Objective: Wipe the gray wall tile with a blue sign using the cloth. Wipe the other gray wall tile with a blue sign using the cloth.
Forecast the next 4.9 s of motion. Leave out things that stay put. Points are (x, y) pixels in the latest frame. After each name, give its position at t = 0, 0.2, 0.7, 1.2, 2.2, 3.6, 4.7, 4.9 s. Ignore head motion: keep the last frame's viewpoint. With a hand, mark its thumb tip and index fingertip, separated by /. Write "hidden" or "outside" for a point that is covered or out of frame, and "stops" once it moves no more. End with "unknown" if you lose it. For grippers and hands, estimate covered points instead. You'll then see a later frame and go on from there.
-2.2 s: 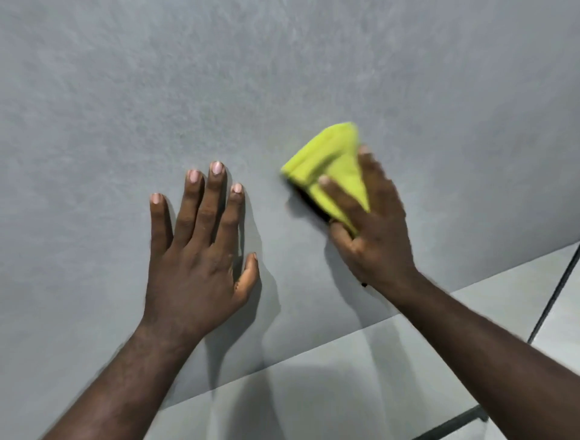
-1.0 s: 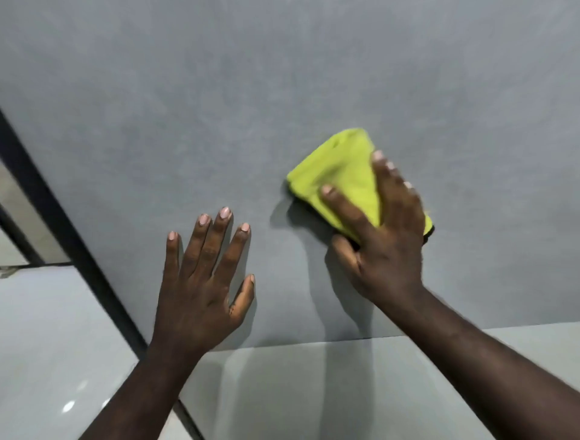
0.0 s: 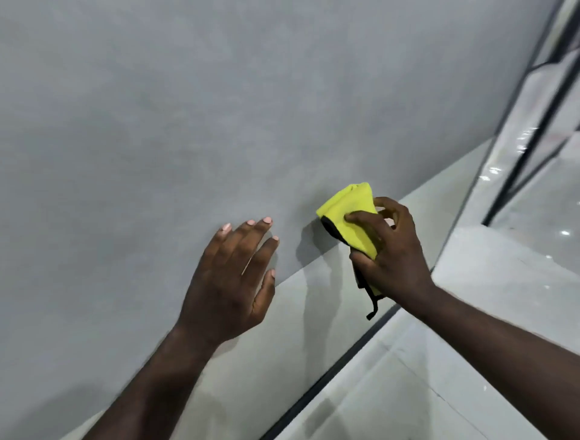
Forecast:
yellow cloth with black trim: (357, 229) (508, 190) outside outside outside outside outside outside
left hand: (278, 259)/(279, 230) (415, 201)/(418, 173) outside outside outside outside outside outside
right hand: (369, 248)/(363, 214) (508, 205)/(528, 163) outside outside outside outside outside outside

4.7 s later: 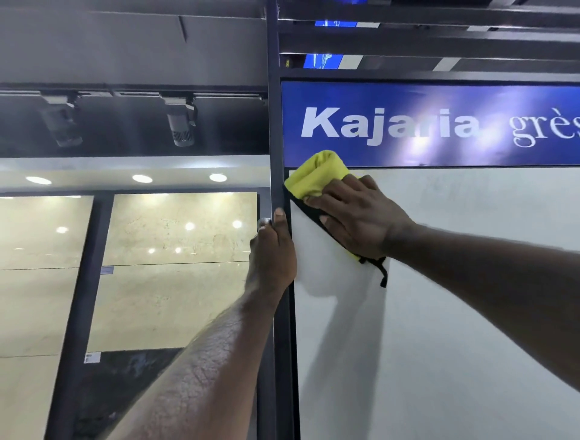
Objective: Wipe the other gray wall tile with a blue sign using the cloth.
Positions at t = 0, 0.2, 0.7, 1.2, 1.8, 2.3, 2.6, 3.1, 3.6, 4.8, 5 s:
yellow cloth with black trim: (331, 198) (345, 193) (331, 212) (364, 208) (353, 240) (401, 208) (423, 214) (451, 207) (473, 208) (510, 210) (542, 198)
left hand: (275, 210)/(284, 228) (275, 210)/(282, 226) (273, 211)/(280, 223) (273, 212)/(281, 227) (274, 211)/(280, 225) (281, 212)/(278, 233) (337, 227)/(316, 190) (384, 230)/(366, 193) (386, 231)/(367, 193) (429, 216)/(396, 186) (468, 205)/(439, 170)
right hand: (324, 215)/(312, 197) (329, 202)/(332, 160) (321, 231)/(303, 195) (348, 204)/(344, 170) (349, 250)/(327, 222) (370, 211)/(365, 174) (403, 211)/(403, 173) (449, 202)/(444, 168) (460, 214)/(452, 182) (494, 219)/(487, 185) (526, 195)/(531, 159)

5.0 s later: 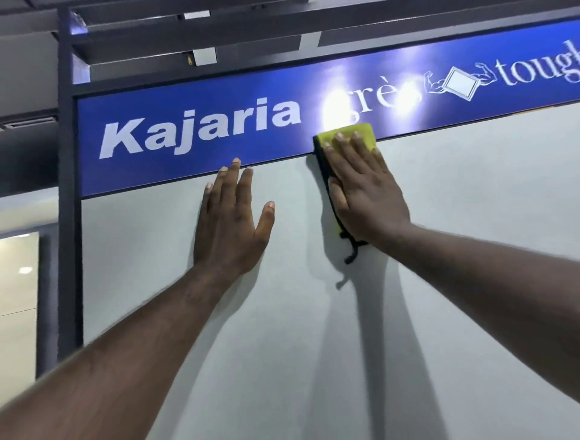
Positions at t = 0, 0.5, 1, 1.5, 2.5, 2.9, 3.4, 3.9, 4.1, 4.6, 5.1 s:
yellow cloth with black trim: (351, 180) (342, 193) (366, 168) (369, 177) (384, 170) (386, 162) (383, 190) (420, 170) (413, 188) (447, 149) (470, 148)
left hand: (266, 204)/(244, 170) (276, 222)/(251, 184) (276, 221)/(250, 185) (276, 222)/(250, 186) (276, 222)/(249, 187) (275, 221)/(249, 186) (275, 223)/(248, 188) (276, 224)/(249, 189) (277, 224)/(250, 188) (358, 193)/(326, 160) (415, 172)/(385, 136)
right hand: (336, 179)/(332, 141) (337, 203)/(317, 175) (355, 169)/(341, 137) (357, 186)/(343, 153) (361, 173)/(362, 130) (357, 166)/(369, 123) (368, 193)/(360, 155) (401, 166)/(405, 128) (403, 186)/(398, 147) (428, 146)/(431, 109) (459, 159)/(449, 122)

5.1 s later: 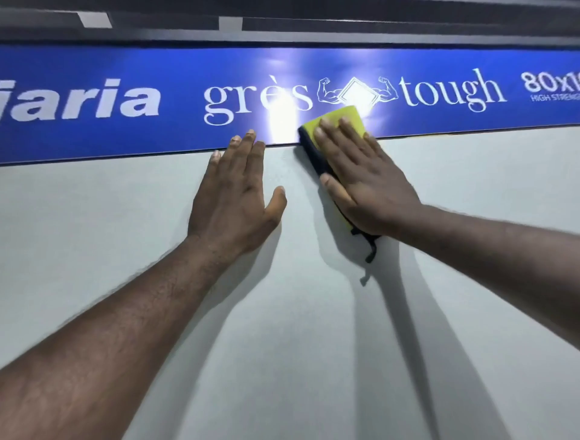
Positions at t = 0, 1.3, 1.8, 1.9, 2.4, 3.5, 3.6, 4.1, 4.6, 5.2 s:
yellow cloth with black trim: (344, 168) (407, 167) (410, 180) (434, 180) (470, 148) (516, 158) (517, 155) (556, 171) (578, 155) outside
left hand: (276, 189)/(253, 142) (303, 212)/(287, 160) (316, 214)/(287, 164) (340, 217)/(304, 165) (388, 190)/(359, 145) (398, 197)/(365, 149) (421, 201)/(386, 151) (502, 182)/(461, 135) (497, 185)/(462, 138) (513, 185)/(471, 140)
right hand: (332, 179)/(324, 135) (385, 157)/(397, 119) (401, 189)/(395, 148) (420, 187)/(413, 146) (454, 147)/(453, 109) (499, 152)/(502, 115) (493, 155)/(496, 118) (547, 178)/(538, 142) (564, 152)/(565, 117) (572, 170)/(567, 135)

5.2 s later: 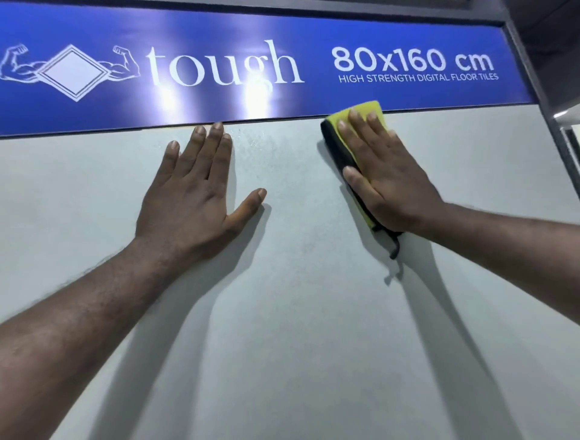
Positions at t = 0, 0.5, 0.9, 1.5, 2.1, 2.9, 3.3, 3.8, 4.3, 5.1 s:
yellow cloth with black trim: (365, 164) (432, 138) (458, 131) (484, 150) (493, 159) (530, 146) (548, 160) (561, 166) (535, 183) (504, 185)
left hand: (260, 192)/(223, 133) (342, 169)/(311, 119) (377, 162)/(348, 113) (386, 170)/(361, 121) (416, 180)/(391, 132) (460, 183)/(439, 135) (457, 183)/(437, 136) (458, 184)/(436, 137) (459, 185)/(435, 138) (408, 211)/(388, 159)
right hand: (355, 169)/(351, 126) (417, 137)/(416, 96) (447, 126)/(446, 88) (471, 153)/(466, 115) (479, 160)/(476, 127) (517, 147)/(515, 113) (533, 160)/(532, 126) (541, 159)/(545, 127) (522, 184)/(522, 149) (490, 185)/(489, 149)

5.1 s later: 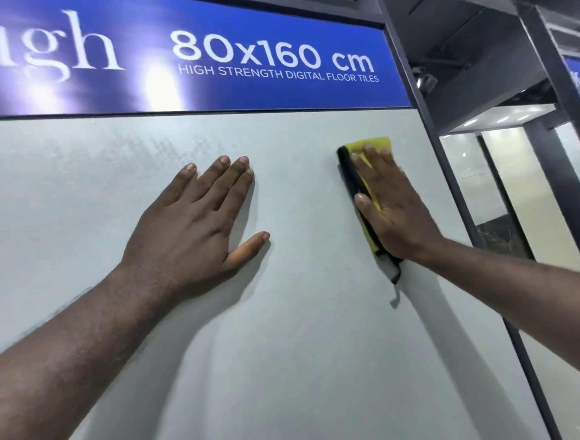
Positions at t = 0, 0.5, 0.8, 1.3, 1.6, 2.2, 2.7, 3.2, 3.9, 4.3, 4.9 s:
yellow cloth with black trim: (373, 194) (350, 179) (303, 208) (290, 180) (267, 211) (173, 222) (66, 260) (74, 234) outside outside outside
left hand: (258, 230)/(237, 167) (146, 235)/(118, 158) (105, 249)/(77, 172) (103, 248)/(74, 169) (102, 248)/(71, 169) outside outside outside outside outside outside
right hand: (359, 195)/(357, 154) (322, 166)/(333, 128) (284, 199)/(291, 153) (256, 171)/(268, 125) (247, 207)/(248, 157) (148, 215)/(156, 155) (35, 244)/(52, 174) (16, 215)/(70, 149) outside outside outside

